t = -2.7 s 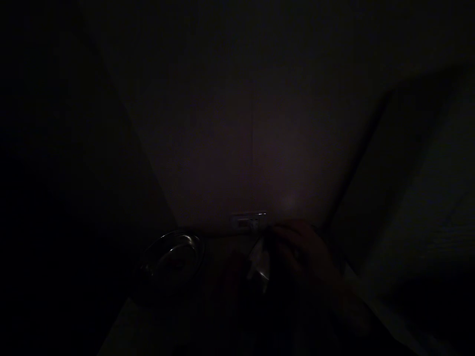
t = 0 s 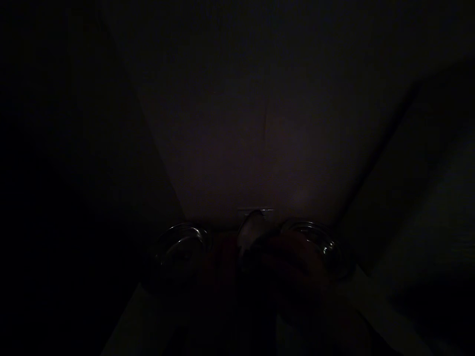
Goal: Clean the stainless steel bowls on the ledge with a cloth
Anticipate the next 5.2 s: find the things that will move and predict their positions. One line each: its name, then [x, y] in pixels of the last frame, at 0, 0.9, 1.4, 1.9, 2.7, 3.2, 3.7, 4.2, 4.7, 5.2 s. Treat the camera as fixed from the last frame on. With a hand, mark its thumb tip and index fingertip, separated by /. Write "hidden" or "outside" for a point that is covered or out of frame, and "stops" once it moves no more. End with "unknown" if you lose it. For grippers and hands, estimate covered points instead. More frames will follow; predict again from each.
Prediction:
stainless steel bowl: [254, 253] [247, 244] [247, 247] [250, 251] [255, 252] [258, 253] [260, 262] [260, 268] [265, 283] [261, 271]
dark cleaning cloth: [264, 277] [260, 271] [271, 268] [274, 270] [274, 270] [276, 272] [280, 279] [280, 300] [297, 334] [282, 308]
left hand: [233, 242]/[236, 247] [219, 234]/[220, 227] [226, 242]/[227, 242] [229, 246]/[234, 253] [241, 246]/[242, 251] [242, 250]/[243, 252] [245, 247]/[245, 240] [249, 251]/[249, 259] [251, 252]/[262, 257] [250, 239]/[264, 246]
right hand: [271, 272]/[258, 258] [271, 271]/[257, 257] [278, 251]/[266, 236] [278, 248]/[266, 235] [272, 252]/[261, 241] [275, 253]/[261, 237] [278, 249]/[264, 235] [273, 266]/[256, 249] [280, 271]/[258, 253] [277, 271]/[257, 249]

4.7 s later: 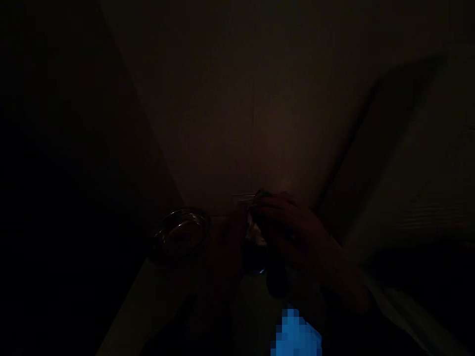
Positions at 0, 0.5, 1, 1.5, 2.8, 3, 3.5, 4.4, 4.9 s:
stainless steel bowl: [255, 235] [252, 229] [252, 230] hidden hidden [251, 227] [246, 218] [253, 217] [253, 222]
dark cleaning cloth: [276, 259] [267, 247] [266, 246] [268, 244] [272, 250] [272, 243] [258, 245] [268, 242] [275, 240]
right hand: [266, 224]/[250, 212] [264, 225]/[249, 211] [263, 230]/[250, 216] [257, 236]/[243, 223] [272, 215]/[261, 199] [270, 228]/[256, 200] [254, 235]/[237, 227] [269, 206]/[257, 195] [279, 198]/[267, 190]

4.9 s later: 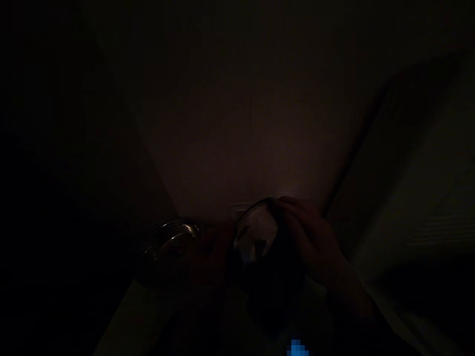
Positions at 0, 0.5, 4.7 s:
stainless steel bowl: [255, 242] [251, 241] [244, 264]
dark cleaning cloth: [282, 267] [275, 272] [237, 328]
left hand: [229, 221]/[234, 231] [223, 220]/[232, 228] [205, 265]/[221, 253]
right hand: [285, 214]/[271, 204] [273, 239]/[254, 216] [249, 340]/[233, 327]

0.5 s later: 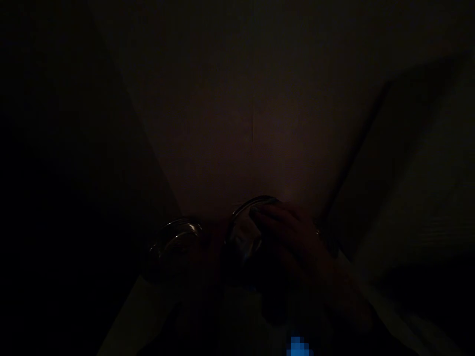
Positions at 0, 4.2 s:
stainless steel bowl: [251, 240] [245, 262]
dark cleaning cloth: [273, 269] [238, 323]
left hand: [225, 220]/[233, 227] [207, 263]/[223, 251]
right hand: [272, 238]/[254, 216] [248, 334]/[234, 322]

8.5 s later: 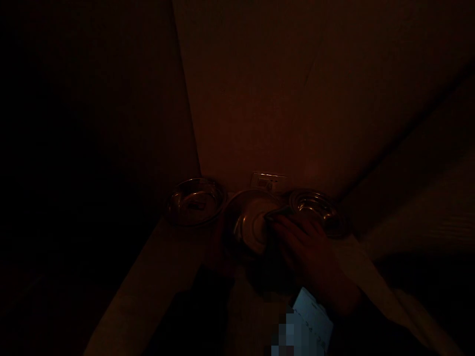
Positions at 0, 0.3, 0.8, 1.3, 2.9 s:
dark cleaning cloth: [276, 255] [277, 256] [277, 256] [266, 258] [261, 261]
left hand: [223, 214]/[236, 206] [226, 213]/[241, 207] [222, 212]/[232, 205] [223, 213]/[242, 208] [228, 216]/[249, 212]
right hand: [281, 240]/[272, 227] [285, 242]/[276, 228] [287, 252]/[274, 239] [277, 269]/[262, 259] [273, 259]/[260, 246]

